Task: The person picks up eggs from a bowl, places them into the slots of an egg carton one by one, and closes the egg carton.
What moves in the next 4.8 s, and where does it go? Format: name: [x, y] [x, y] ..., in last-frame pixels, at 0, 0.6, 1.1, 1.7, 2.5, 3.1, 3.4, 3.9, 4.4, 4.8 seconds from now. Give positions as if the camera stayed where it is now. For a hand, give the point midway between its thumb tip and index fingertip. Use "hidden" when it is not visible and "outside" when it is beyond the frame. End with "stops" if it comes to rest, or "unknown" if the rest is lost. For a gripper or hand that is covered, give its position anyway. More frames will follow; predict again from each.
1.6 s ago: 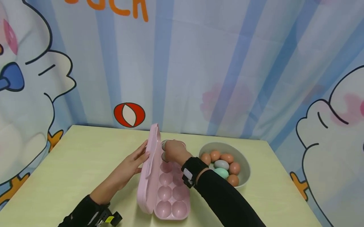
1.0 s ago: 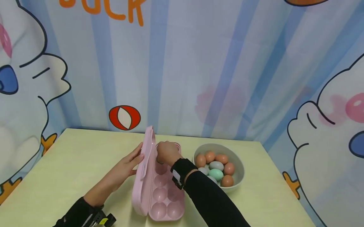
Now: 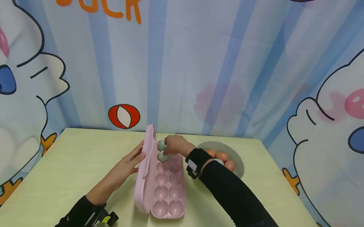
brown egg: [222, 156] hidden hidden hidden hidden [220, 154] [219, 156] [221, 154] [213, 149] [203, 143]
right hand: [166, 150] [175, 143] [191, 149] [205, 155] unknown

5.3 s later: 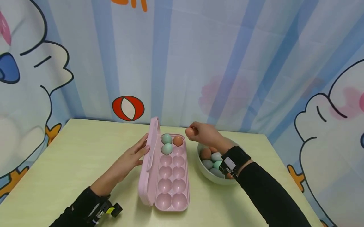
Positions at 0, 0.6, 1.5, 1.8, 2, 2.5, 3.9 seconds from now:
brown egg: [190, 132] [179, 133] [176, 144] [176, 147] [176, 149] [177, 150] [178, 151]
right hand: [188, 132] [177, 131] [176, 142] [176, 144] [176, 145] [178, 146] [180, 145]

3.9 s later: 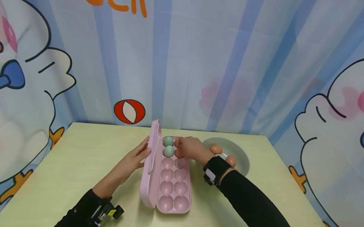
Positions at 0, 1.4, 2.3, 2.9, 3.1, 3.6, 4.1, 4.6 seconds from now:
brown egg: [216, 149] [216, 149] [214, 149] [214, 149] [213, 150] [217, 147] [213, 139] [200, 138]
right hand: [181, 147] [210, 145] [211, 151] [208, 151] [210, 149] [212, 146] [208, 137] [196, 135]

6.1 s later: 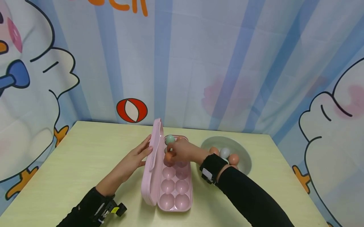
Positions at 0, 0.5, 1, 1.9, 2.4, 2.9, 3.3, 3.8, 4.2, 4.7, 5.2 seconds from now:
right hand: [169, 153] [168, 156] [166, 157] [166, 156] [176, 144] [189, 135] [200, 129] [209, 138] [208, 142] [210, 151] [209, 150]

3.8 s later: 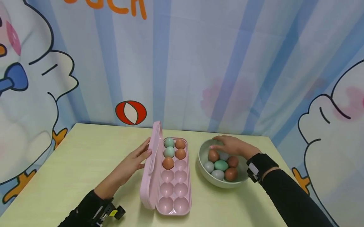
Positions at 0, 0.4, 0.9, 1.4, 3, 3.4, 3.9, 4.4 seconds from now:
brown egg: [213, 156] [213, 156] [212, 156] [212, 154] [197, 142] [188, 146] [180, 153] [179, 161]
right hand: [208, 140] [207, 144] [209, 153] [208, 152] [194, 139] [186, 143] [179, 148] [176, 155]

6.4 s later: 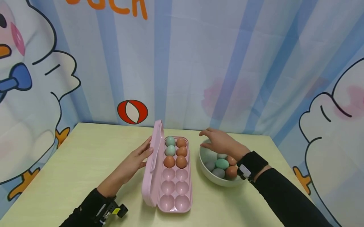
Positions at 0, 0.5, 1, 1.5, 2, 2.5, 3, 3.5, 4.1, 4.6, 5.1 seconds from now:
light gray egg: [222, 156] [222, 156] [222, 156] [218, 155] [217, 155] [217, 156] [215, 154] [212, 147] [196, 145] [182, 152] [173, 162]
right hand: [198, 139] [209, 143] [213, 148] [212, 151] [212, 152] [213, 154] [210, 150] [206, 144] [192, 142] [180, 148] [171, 158]

